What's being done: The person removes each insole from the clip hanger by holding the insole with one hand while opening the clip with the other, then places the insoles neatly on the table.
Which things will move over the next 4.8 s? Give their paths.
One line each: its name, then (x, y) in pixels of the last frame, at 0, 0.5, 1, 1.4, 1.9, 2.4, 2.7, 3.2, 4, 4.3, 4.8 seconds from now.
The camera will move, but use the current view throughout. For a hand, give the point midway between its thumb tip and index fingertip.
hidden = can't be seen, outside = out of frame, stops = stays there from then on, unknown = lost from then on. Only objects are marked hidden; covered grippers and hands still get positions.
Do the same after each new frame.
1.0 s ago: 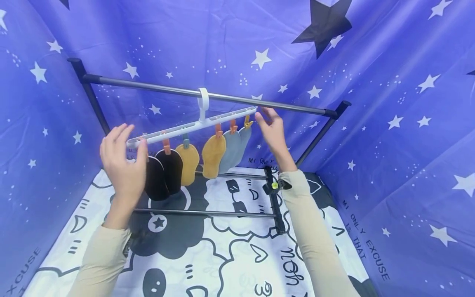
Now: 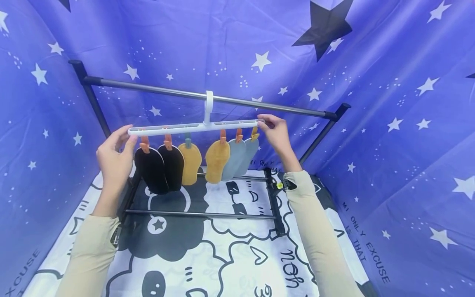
left hand: (138, 129) (146, 127) (144, 122) (150, 115) (201, 115) (219, 118) stops
right hand: (264, 118) (276, 125) (277, 128) (278, 127) (274, 141) (268, 146) (268, 146) (266, 145) stops

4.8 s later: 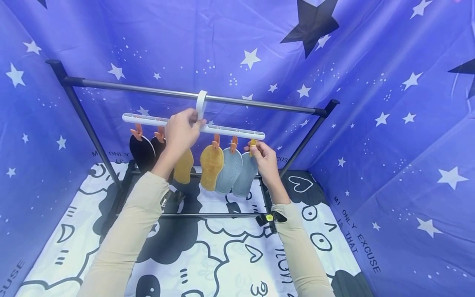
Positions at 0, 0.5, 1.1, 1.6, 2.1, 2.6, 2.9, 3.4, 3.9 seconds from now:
gray-blue insole: (246, 173) (246, 173) (246, 173) (246, 173) (246, 173) (246, 173) (246, 173) (263, 178) (260, 177)
left hand: (208, 118) (208, 118) (210, 119) (213, 119) (210, 117) (223, 123) (253, 140) (264, 148) (265, 146)
right hand: (255, 145) (256, 145) (259, 142) (261, 142) (260, 142) (261, 142) (263, 145) (264, 155) (261, 168)

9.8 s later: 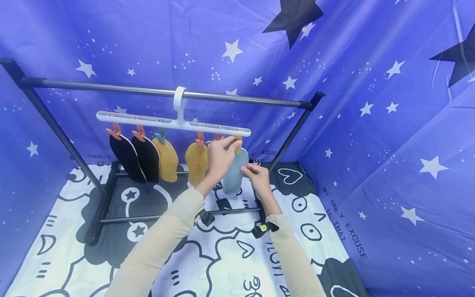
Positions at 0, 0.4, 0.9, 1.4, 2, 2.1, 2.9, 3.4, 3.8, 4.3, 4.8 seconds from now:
gray-blue insole: (235, 172) (236, 171) (236, 173) (239, 172) (242, 173) (242, 173) (243, 174) (248, 174) (264, 174) (281, 177) (287, 185)
right hand: (248, 167) (248, 167) (248, 167) (251, 169) (255, 170) (255, 170) (256, 171) (261, 171) (279, 170) (295, 172) (300, 177)

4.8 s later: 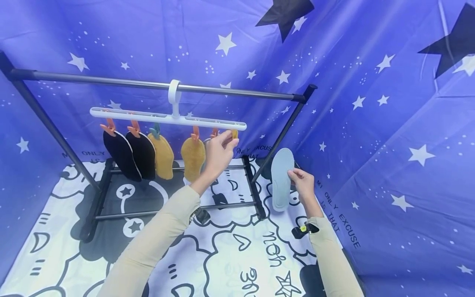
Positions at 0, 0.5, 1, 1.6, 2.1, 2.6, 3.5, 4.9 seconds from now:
gray-blue insole: (282, 179) (279, 190) (277, 197) (276, 201) (275, 203) stops
right hand: (295, 171) (290, 180) (287, 188) (285, 192) stops

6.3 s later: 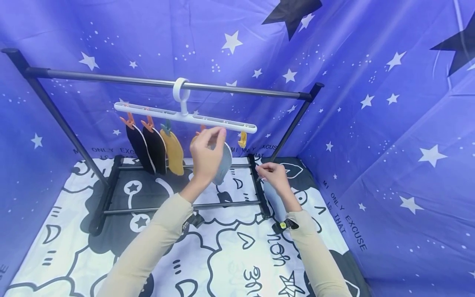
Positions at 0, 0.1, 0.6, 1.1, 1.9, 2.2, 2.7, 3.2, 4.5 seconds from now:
right hand: (264, 168) (260, 165) (240, 162) (235, 160) (232, 156) stops

